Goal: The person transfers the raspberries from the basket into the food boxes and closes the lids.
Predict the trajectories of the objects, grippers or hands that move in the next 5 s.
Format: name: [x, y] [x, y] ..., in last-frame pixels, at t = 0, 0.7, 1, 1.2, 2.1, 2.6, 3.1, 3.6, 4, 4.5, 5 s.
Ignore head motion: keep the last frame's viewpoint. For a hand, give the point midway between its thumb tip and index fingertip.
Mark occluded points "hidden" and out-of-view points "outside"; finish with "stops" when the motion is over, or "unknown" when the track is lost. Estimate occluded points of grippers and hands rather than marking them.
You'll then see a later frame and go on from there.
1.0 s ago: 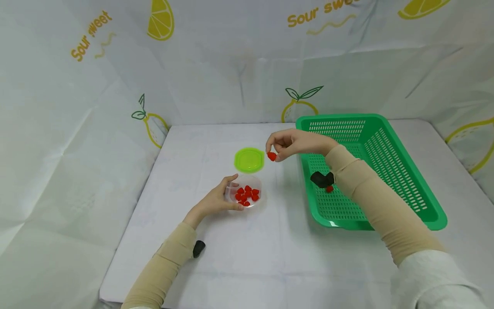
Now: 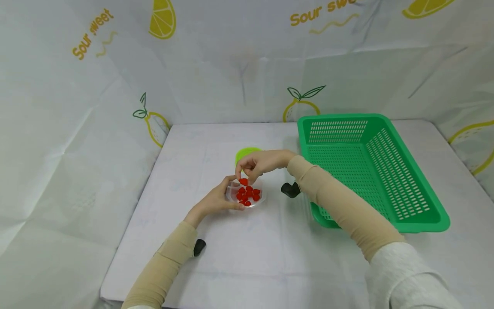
right hand: [249, 182] [253, 191] [256, 192] [257, 193] [258, 193] [257, 193] [261, 182] [294, 170] [321, 170] [335, 175] [338, 184]

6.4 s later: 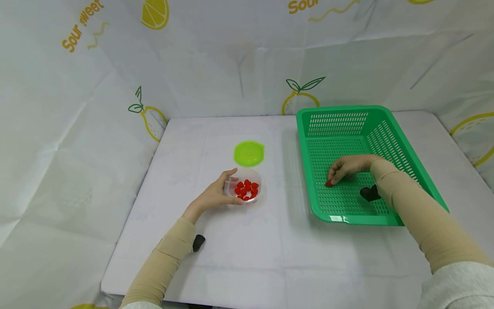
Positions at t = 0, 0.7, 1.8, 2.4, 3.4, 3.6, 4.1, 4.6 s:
red raspberry: [329, 184] [329, 172] [289, 164] [251, 175] [248, 185] [248, 185] [249, 185] hidden
right hand: [338, 183] [338, 172] [299, 163] [258, 173] [254, 186] [254, 186] [254, 186] [252, 176]

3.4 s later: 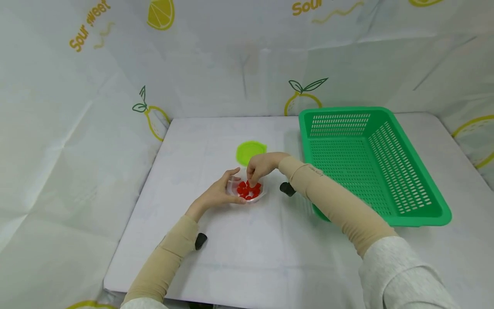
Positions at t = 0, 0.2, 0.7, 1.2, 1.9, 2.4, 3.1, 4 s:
left hand: [248, 185] [249, 185] [248, 185] [248, 185] [237, 156] [232, 140] [231, 143] [238, 151]
right hand: [257, 186] [256, 186] [257, 185] [255, 176] [256, 128] [274, 135] [271, 146] [267, 147]

